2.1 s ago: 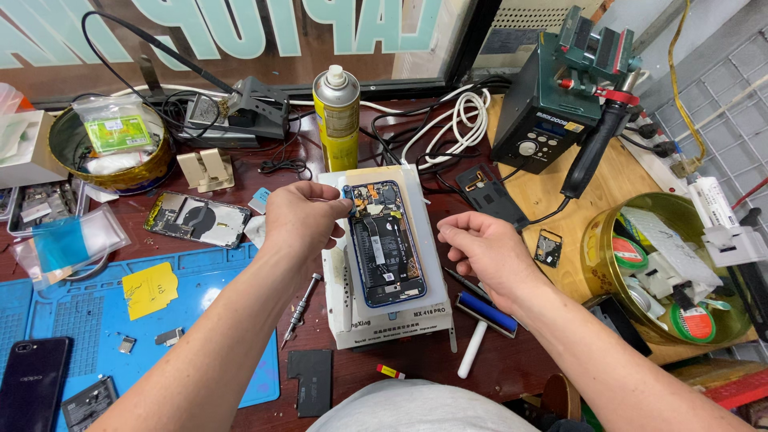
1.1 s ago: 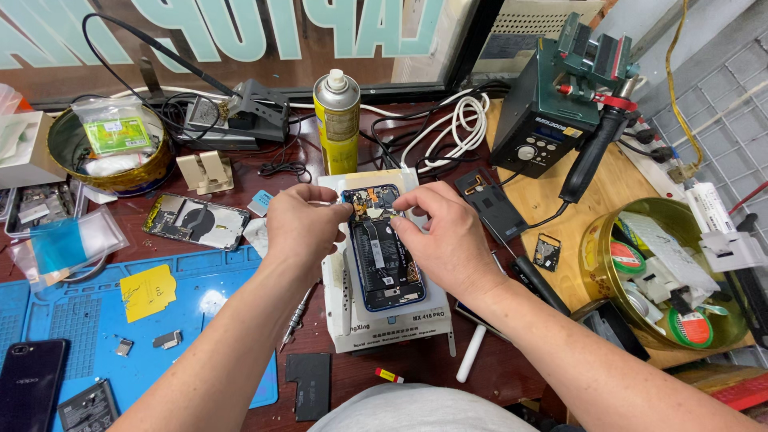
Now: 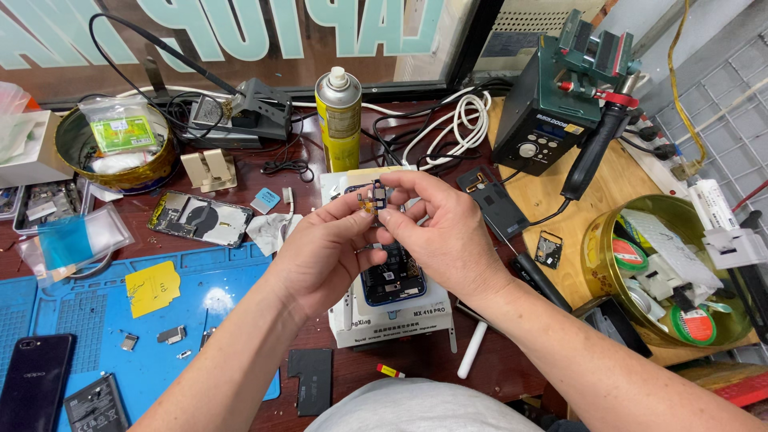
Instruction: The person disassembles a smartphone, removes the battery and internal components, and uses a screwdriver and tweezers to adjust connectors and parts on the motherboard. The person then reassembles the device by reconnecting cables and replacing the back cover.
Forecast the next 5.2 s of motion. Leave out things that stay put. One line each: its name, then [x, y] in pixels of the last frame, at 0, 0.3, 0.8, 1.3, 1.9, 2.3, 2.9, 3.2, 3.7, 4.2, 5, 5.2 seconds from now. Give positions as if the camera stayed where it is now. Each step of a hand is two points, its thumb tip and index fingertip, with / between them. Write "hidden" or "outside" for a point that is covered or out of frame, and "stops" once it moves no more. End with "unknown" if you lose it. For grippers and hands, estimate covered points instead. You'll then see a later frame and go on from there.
small blue circuit board: [377, 197] [378, 201] [361, 215] [357, 195] [365, 192] [363, 191] stops
left hand: [366, 211]/[383, 197] [369, 210]/[386, 198] [356, 228]/[353, 208] [357, 204]/[350, 191] [354, 192]/[351, 188] [354, 189]/[348, 188] [352, 192]/[350, 193] [352, 192]/[350, 190] [352, 188]/[350, 190] [355, 189]/[350, 192] [361, 204]/[354, 188] [362, 203]/[353, 188]
right hand: [384, 215]/[381, 186] [386, 216]/[384, 191] [384, 224]/[380, 200] [389, 206]/[388, 189] [365, 223]/[369, 200] [364, 219]/[363, 202] [361, 221]/[361, 201] [362, 218]/[364, 200] [364, 224]/[362, 205] [370, 228]/[364, 212] [388, 215]/[381, 195] [385, 216]/[377, 198]

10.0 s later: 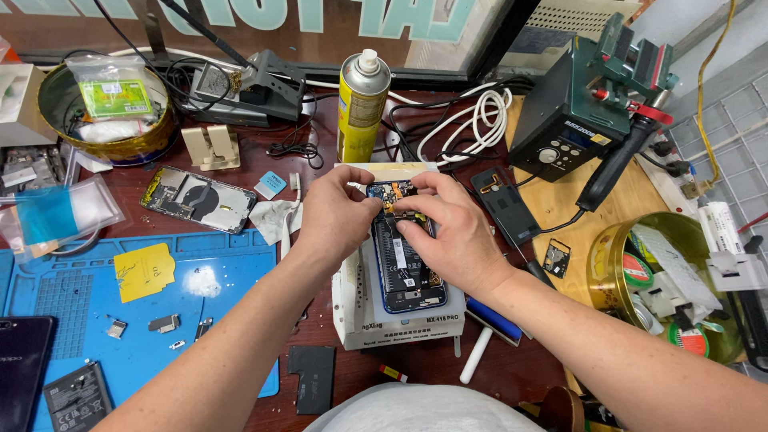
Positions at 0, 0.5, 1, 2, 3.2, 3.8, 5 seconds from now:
small blue circuit board: [379, 192] [378, 192] [378, 194] [395, 194] [378, 193] stops
right hand: [403, 229]/[401, 205] [399, 226]/[389, 199] [392, 227]/[387, 208] [410, 233]/[409, 204] [402, 219]/[391, 199] [399, 218]/[388, 201] [389, 196]/[394, 187]

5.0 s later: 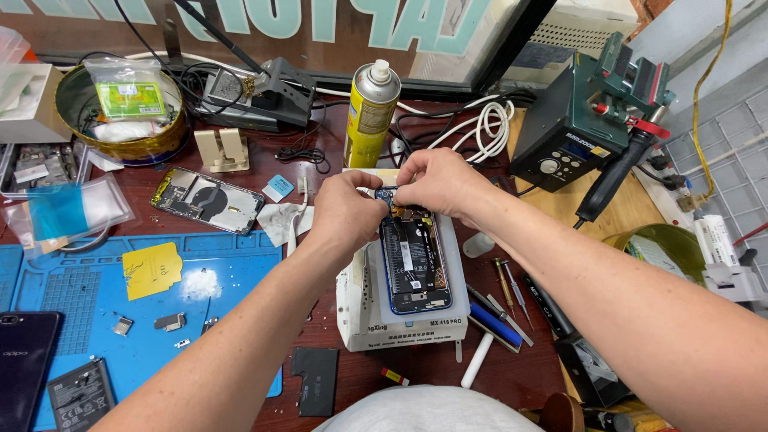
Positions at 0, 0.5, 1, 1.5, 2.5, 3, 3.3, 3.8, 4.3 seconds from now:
small blue circuit board: [384, 196] [384, 194] [394, 197] [398, 195] [399, 198] [399, 198] [398, 197] [391, 199] [389, 196]
right hand: [398, 201]/[403, 192] [396, 202]/[401, 192] [418, 195]/[416, 186] [410, 210]/[416, 189] [413, 202]/[412, 191] [408, 201]/[415, 195] [407, 201]/[414, 194] [407, 211]/[416, 197] [405, 202]/[419, 192]

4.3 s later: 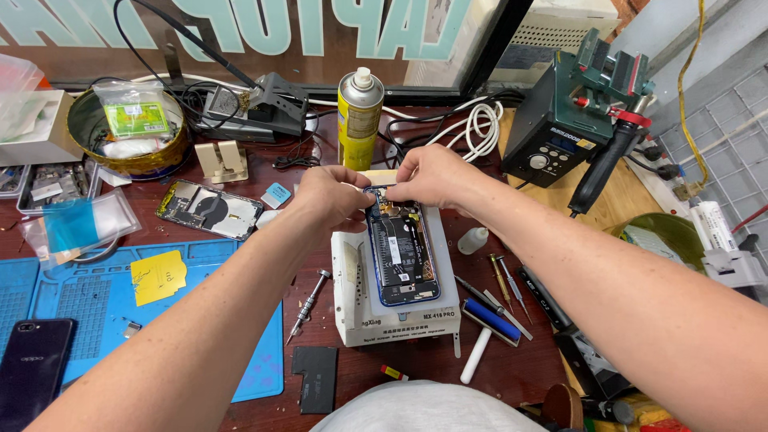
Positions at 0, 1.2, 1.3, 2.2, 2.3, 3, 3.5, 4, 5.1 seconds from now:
gray metal precision screwdriver: [476, 293] [476, 293] [476, 293] [476, 274] [477, 266] [505, 193] [475, 173] [478, 173] [472, 168]
left hand: [374, 197]/[368, 189] [374, 201]/[363, 192] [371, 202]/[369, 193] [377, 209]/[368, 202] [379, 207]/[371, 202] [376, 210]/[369, 204] [372, 209]/[365, 203] [375, 208]/[368, 204] [360, 222]/[352, 202]
right hand: [391, 199]/[405, 189] [426, 257]/[429, 236] [445, 239]/[446, 222] [468, 282]/[472, 277] [473, 273]/[479, 266] [478, 186]/[469, 182] [453, 176]/[482, 148] [457, 178]/[490, 150] [452, 175]/[485, 142]

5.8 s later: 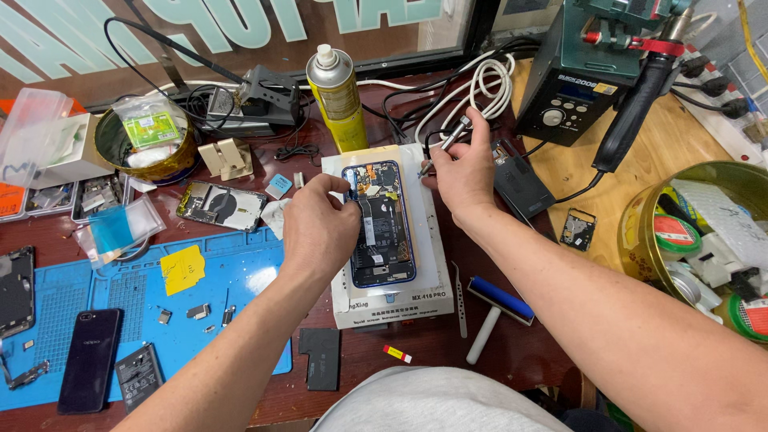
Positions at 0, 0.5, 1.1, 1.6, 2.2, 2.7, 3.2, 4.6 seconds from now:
gray metal precision screwdriver: [448, 143] [427, 158] [426, 164] [402, 151] [403, 187] [400, 83] [375, 99] [342, 101]
left hand: [349, 206]/[345, 191] [346, 205]/[343, 190] [340, 205]/[334, 190] [370, 168]/[393, 157] [371, 204]/[373, 211] [343, 181]/[354, 192] [333, 182]/[345, 192] [345, 171]/[344, 172]
right hand: [432, 147]/[465, 109] [426, 179]/[421, 168] [420, 179]/[427, 177] [378, 167]/[379, 167] [381, 206]/[378, 202] [385, 90]/[418, 31] [355, 115]/[395, 19] [336, 117]/[329, 50]

